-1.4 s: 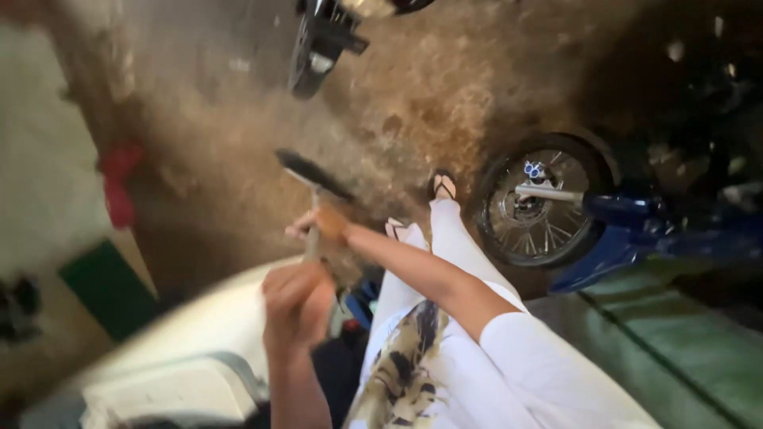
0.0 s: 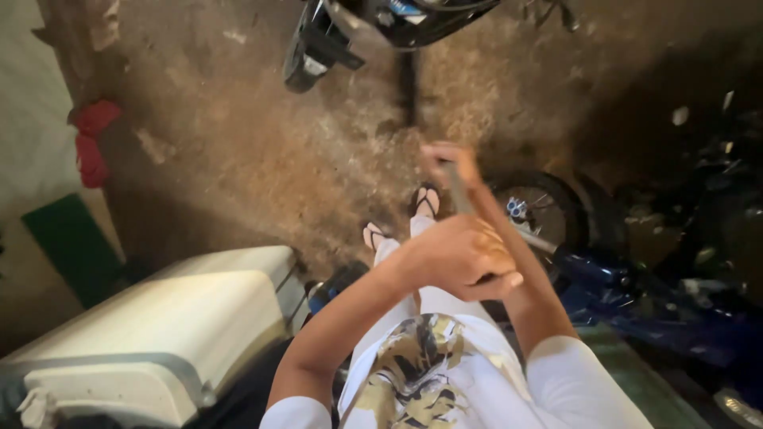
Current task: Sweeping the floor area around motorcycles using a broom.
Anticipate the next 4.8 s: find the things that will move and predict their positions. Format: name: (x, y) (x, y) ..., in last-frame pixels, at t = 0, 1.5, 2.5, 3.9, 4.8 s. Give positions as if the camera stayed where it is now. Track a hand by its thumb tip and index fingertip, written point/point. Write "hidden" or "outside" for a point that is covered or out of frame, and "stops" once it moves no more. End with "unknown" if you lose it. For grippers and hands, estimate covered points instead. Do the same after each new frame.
long-handled broom with black bristles: (444, 164) outside outside outside outside
left hand: (510, 275)/(486, 272) outside outside unknown
right hand: (429, 152)/(435, 165) outside outside outside outside

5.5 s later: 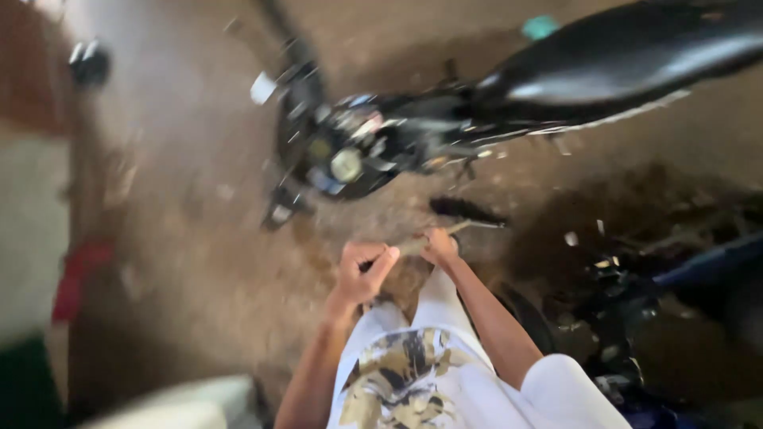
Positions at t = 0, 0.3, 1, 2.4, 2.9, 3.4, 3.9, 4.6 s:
long-handled broom with black bristles: (446, 232) (233, 326) outside outside outside outside outside outside
left hand: (392, 250)/(374, 270) (146, 403)/(157, 409) outside outside outside outside outside outside
right hand: (415, 245)/(413, 236) (251, 325)/(257, 320) (58, 311)/(66, 308) outside outside outside outside outside

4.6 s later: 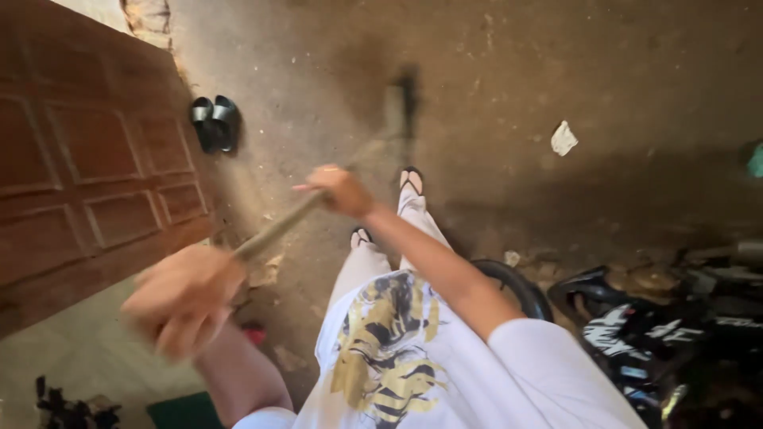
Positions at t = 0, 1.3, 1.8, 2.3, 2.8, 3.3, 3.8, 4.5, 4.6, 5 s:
long-handled broom with black bristles: (340, 181) (316, 133) (469, 147) (322, 98) (491, 165) (362, 41) (494, 140) (444, 81) (471, 123) (484, 52)
left hand: (219, 307)/(224, 303) (350, 203)/(343, 203) (388, 153)/(392, 150) (342, 165)/(336, 164) (390, 152)/(384, 154) (374, 111)/(363, 106) (409, 112)/(406, 115) (396, 128)/(387, 108) (409, 129)/(397, 118) outside
right hand: (313, 197)/(311, 194) (299, 142)/(319, 151) (436, 149)/(437, 147) (302, 108)/(316, 121) (461, 161)/(461, 162) (344, 52)/(343, 68) (459, 143)/(461, 148) (405, 94)/(406, 94) (439, 135)/(438, 140) (432, 67)/(438, 58)

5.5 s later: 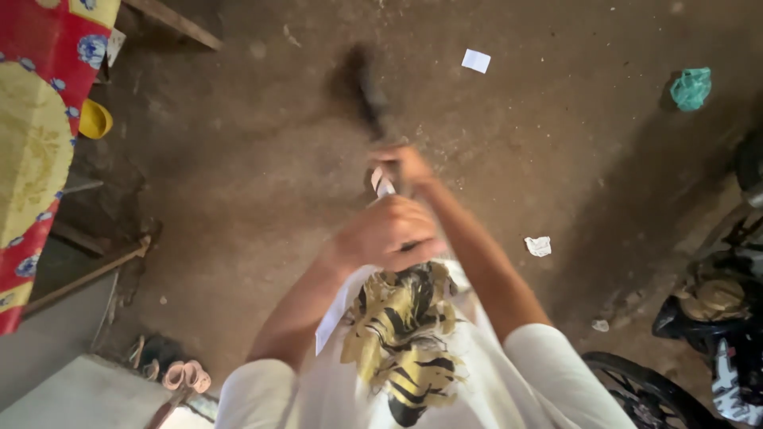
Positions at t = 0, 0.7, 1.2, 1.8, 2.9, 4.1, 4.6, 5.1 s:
long-handled broom with black bristles: (391, 157) (323, 157) (470, 133) (326, 142) (337, 112) (430, 125) (429, 70) outside
left hand: (440, 247)/(410, 247) (348, 240)/(325, 252) (460, 199)/(439, 210) (378, 207)/(346, 231) (386, 174)/(355, 188) (490, 228)/(465, 224) (429, 135)/(377, 134) outside
right hand: (378, 163)/(373, 167) (294, 176)/(309, 179) (450, 149)/(455, 150) (306, 170)/(309, 172) (329, 122)/(337, 133) (420, 126)/(420, 138) (385, 99)/(390, 93) outside

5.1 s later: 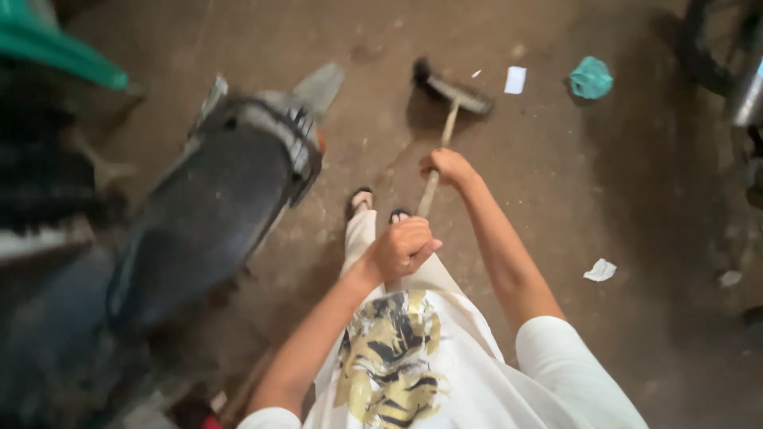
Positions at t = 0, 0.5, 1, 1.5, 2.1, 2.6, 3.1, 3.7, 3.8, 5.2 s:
long-handled broom with black bristles: (442, 153) outside outside outside outside outside (15, 48) outside outside (277, 173)
left hand: (440, 244)/(420, 253) outside outside outside outside outside outside outside outside (200, 114)/(196, 97)
right hand: (424, 180)/(431, 175) (37, 24)/(50, 36) outside outside outside outside (67, 69)/(66, 66) outside outside (297, 172)/(292, 177)

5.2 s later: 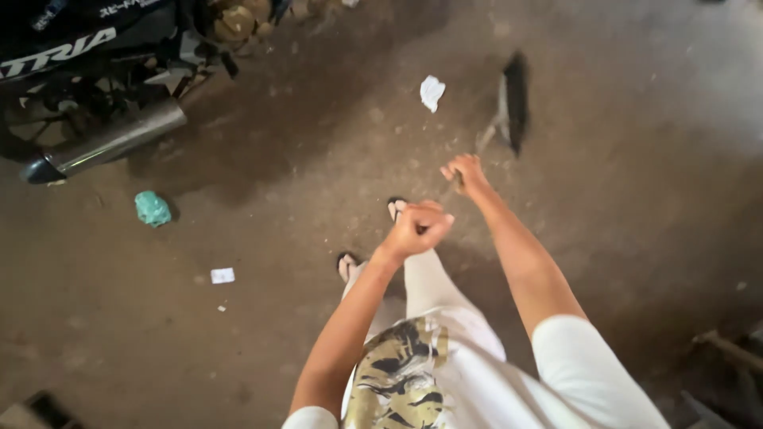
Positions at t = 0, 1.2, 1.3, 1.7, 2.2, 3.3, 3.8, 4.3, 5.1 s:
long-handled broom with black bristles: (471, 161) (384, 271) (335, 296) (249, 363) (450, 327) (325, 117) outside outside outside
left hand: (449, 224)/(426, 235) (342, 334)/(330, 340) (301, 362)/(283, 376) outside (417, 378)/(399, 378) (256, 174)/(238, 183) outside outside outside
right hand: (441, 170)/(448, 174) (369, 263)/(370, 256) (326, 291)/(317, 281) (241, 338)/(251, 342) (428, 307)/(441, 311) (338, 143)/(338, 138) outside outside outside

